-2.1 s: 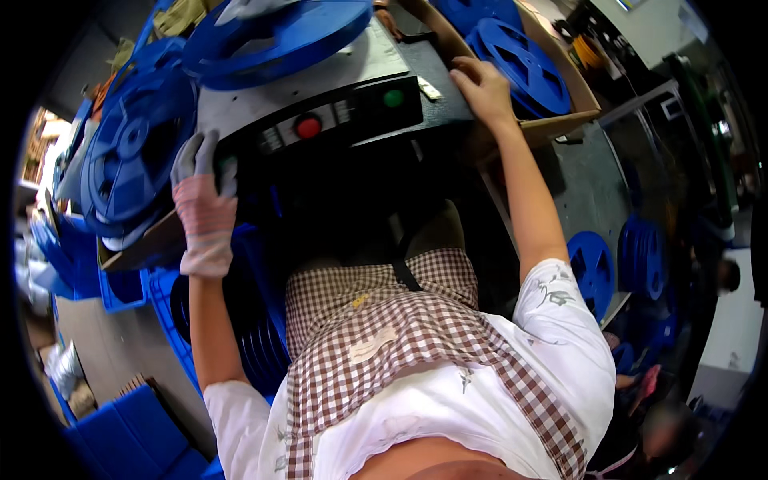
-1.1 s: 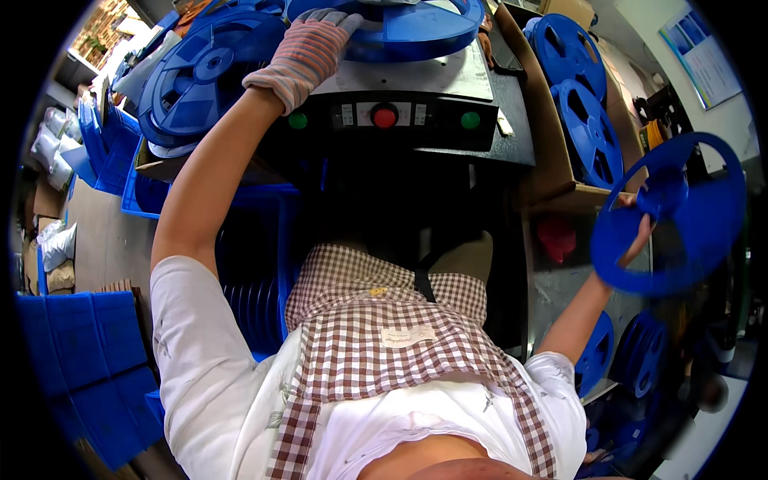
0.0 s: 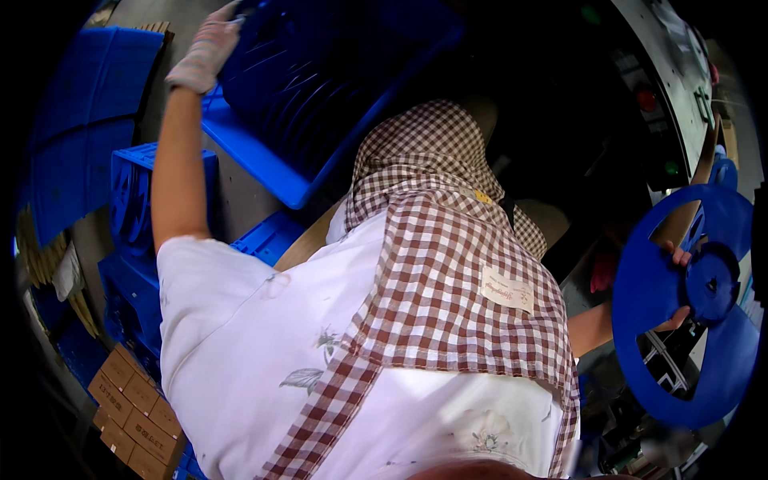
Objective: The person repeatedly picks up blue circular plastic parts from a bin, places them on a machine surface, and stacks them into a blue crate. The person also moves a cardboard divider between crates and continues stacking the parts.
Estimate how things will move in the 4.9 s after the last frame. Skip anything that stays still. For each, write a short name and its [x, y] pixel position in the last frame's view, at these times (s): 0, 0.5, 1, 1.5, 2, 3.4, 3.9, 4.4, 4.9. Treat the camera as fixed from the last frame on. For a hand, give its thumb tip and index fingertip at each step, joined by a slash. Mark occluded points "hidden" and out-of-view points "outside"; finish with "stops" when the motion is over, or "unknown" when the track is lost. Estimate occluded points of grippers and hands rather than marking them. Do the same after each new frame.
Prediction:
blue plastic reel half: [706, 290] [703, 278] [723, 291] [716, 244] [668, 213] [639, 187] [655, 180] [712, 130] hidden
blue plastic reel half: hidden hidden hidden hidden [589, 90] [600, 143] [600, 130] [687, 121] [696, 64]
left hand: [242, 19]/[250, 1] [294, 14]/[293, 1] unknown
right hand: [672, 305]/[676, 255] [680, 292]/[681, 246] [688, 312]/[701, 266] [681, 232]/[691, 209] [652, 200]/[640, 161] [613, 149]/[622, 123] [628, 156]/[638, 125] [708, 138]/[722, 117] unknown

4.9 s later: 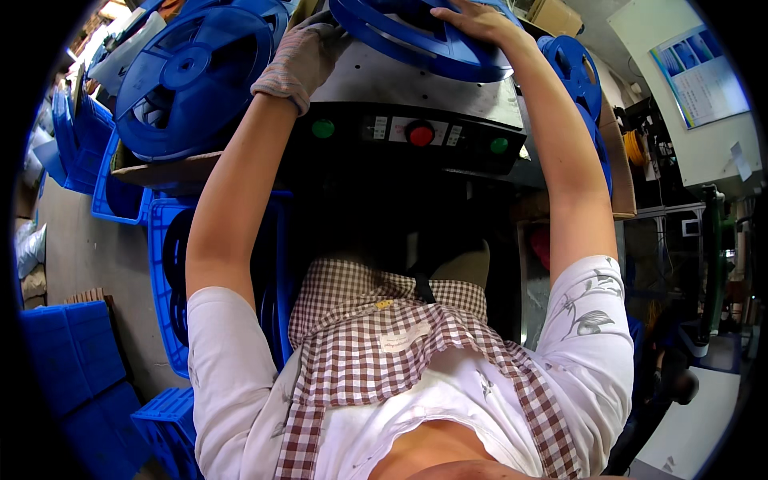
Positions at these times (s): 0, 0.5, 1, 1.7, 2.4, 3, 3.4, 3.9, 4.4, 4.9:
blue plastic reel half: [422, 18] [417, 17] [416, 23] [416, 23] [416, 23] [416, 23] [379, 18] [157, 261] [210, 265] hidden
blue plastic reel half: [418, 38] [412, 38] [414, 42] [414, 42] [414, 42] [414, 42] [377, 33] [174, 284] [212, 278] hidden
blue plastic reel half: hidden hidden [591, 153] [577, 148] [578, 140] [562, 234] [554, 250] [547, 248] [547, 240] [554, 224]
left hand: [335, 25]/[345, 3] [336, 34]/[352, 30] [314, 119]/[296, 73] [224, 175]/[224, 145] [454, 201]/[434, 136] [468, 219]/[503, 173] [331, 14]/[341, 3] [89, 293]/[85, 262] [185, 245]/[175, 230] [161, 118]/[153, 96]
right hand: [433, 11]/outside [425, 13]/outside [500, 126]/[525, 86] [589, 162]/[598, 163] [573, 179]/[607, 144] [566, 252]/[535, 224] [548, 277]/[518, 252] [565, 275]/[529, 232] [562, 262]/[520, 223] [564, 261]/[524, 224]

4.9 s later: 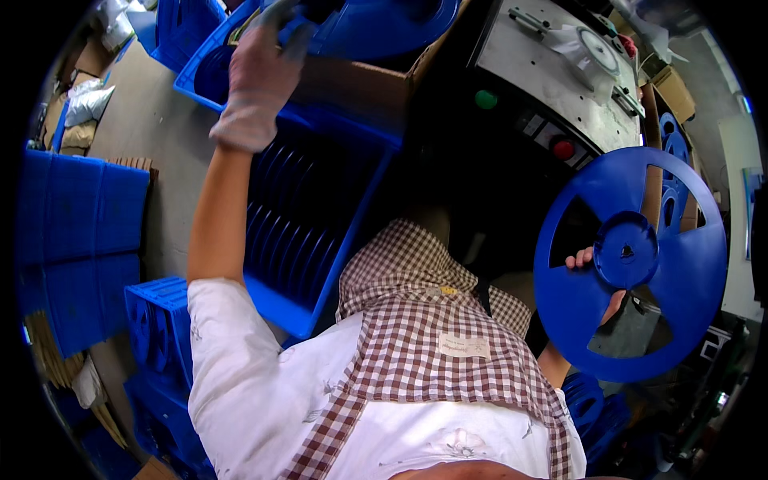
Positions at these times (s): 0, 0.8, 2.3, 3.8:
blue plastic reel half: [628, 254] [625, 273] [524, 219] [521, 225]
blue plastic reel half: [366, 14] outside [464, 184] [460, 209]
left hand: [301, 33]/[299, 10] [335, 21]/[340, 3] [458, 195]/[457, 169] [455, 209]/[451, 157]
right hand: [626, 293]/[601, 248] [601, 277]/[623, 252] [477, 222]/[490, 172] [488, 213]/[496, 174]

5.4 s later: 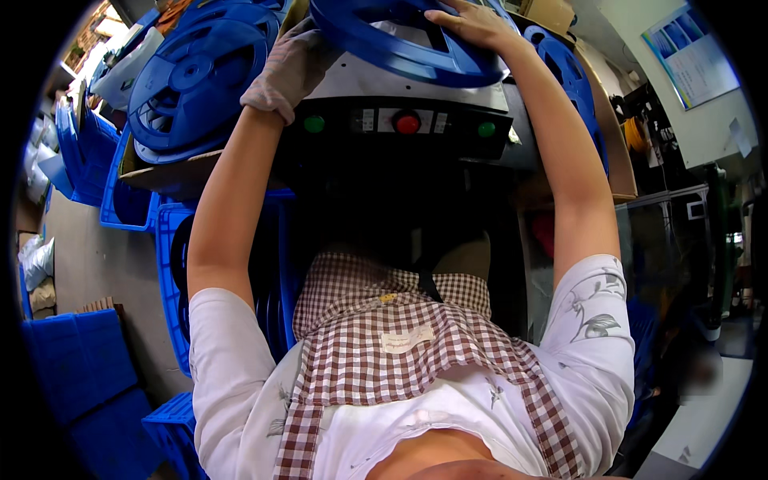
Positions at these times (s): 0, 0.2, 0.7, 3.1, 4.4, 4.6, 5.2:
blue plastic reel half: [410, 20] [404, 2] [415, 25] hidden hidden hidden hidden
blue plastic reel half: [406, 42] [400, 24] [413, 41] hidden hidden hidden hidden
blue plastic reel half: hidden hidden [587, 116] [617, 223] [581, 205] [592, 229] [504, 188]
blue plastic reel half: [194, 74] [194, 74] [194, 74] [194, 74] [194, 74] [208, 38] [392, 115]
left hand: [320, 40]/[330, 19] [307, 20]/[322, 7] [311, 107]/[293, 68] unknown
right hand: [426, 18]/outside [416, 0]/outside [509, 93]/[541, 48] [624, 274]/[587, 214] [606, 250]/[559, 199] [613, 275]/[565, 215] [499, 188]/[446, 182]

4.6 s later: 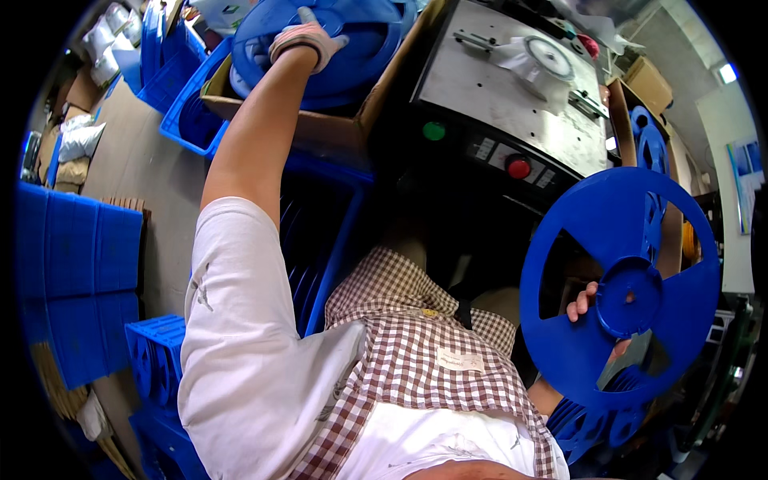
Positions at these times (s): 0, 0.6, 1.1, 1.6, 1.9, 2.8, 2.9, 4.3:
blue plastic reel half: [626, 294] [564, 238] [578, 253] [516, 226] [526, 224] [535, 219] [532, 217] [524, 89]
blue plastic reel half: [322, 26] [516, 189] [527, 232] [456, 207] [466, 224] [488, 222] [482, 218] [520, 106]
left hand: [334, 36]/[295, 10] [418, 166]/[463, 112] [502, 242]/[498, 204] [463, 213]/[456, 180] [455, 220]/[458, 197] [476, 228]/[466, 183] [478, 230]/[468, 181] [448, 91]/[451, 75]
right hand: [631, 340]/[609, 279] [561, 240]/[517, 220] [534, 234]/[524, 199] [513, 217]/[525, 179] [501, 218]/[508, 182] [506, 218]/[507, 187] [503, 220]/[509, 183] [550, 93]/[557, 65]

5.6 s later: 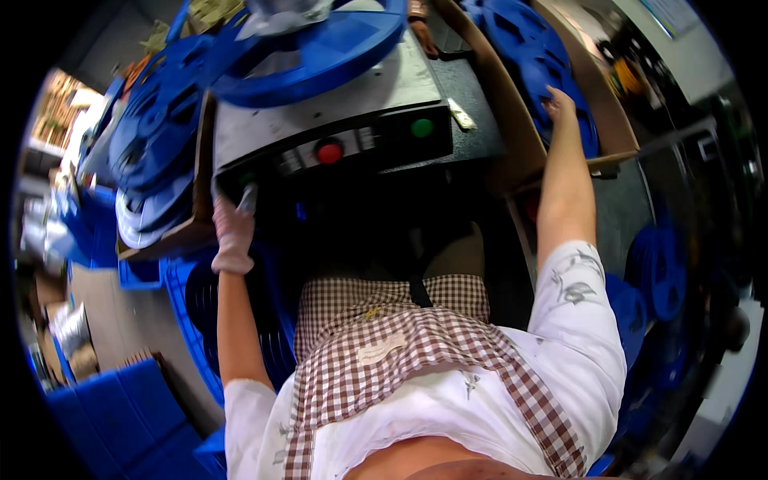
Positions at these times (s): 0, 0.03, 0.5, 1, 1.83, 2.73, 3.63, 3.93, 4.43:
blue plastic reel half: [306, 34] [306, 34] [304, 43] [314, 36] [160, 340] [229, 295] hidden hidden hidden
blue plastic reel half: [310, 55] [310, 55] [309, 64] [319, 54] [179, 352] [237, 307] hidden hidden hidden
blue plastic reel half: [554, 96] [552, 89] [599, 107] [601, 227] [519, 246] [470, 206] [511, 204] [538, 236] [456, 184]
blue plastic reel half: [156, 110] [156, 110] [156, 110] [156, 110] [156, 110] [156, 110] [156, 110] [143, 111] [104, 148]
left hand: [244, 195]/[223, 172] [245, 195]/[227, 170] [262, 108]/[254, 73] [271, 76]/[268, 66] [119, 364]/[115, 349] [190, 292]/[190, 287] [143, 119]/[107, 122] [166, 93]/[127, 99] [114, 176]/[80, 169]
right hand: [545, 82]/[545, 84] [549, 85]/[551, 84] [607, 128]/[590, 107] [611, 272]/[576, 202] [558, 293]/[503, 231] [520, 246]/[457, 196] [554, 251]/[486, 195] [557, 287]/[515, 222] [457, 205]/[503, 147]

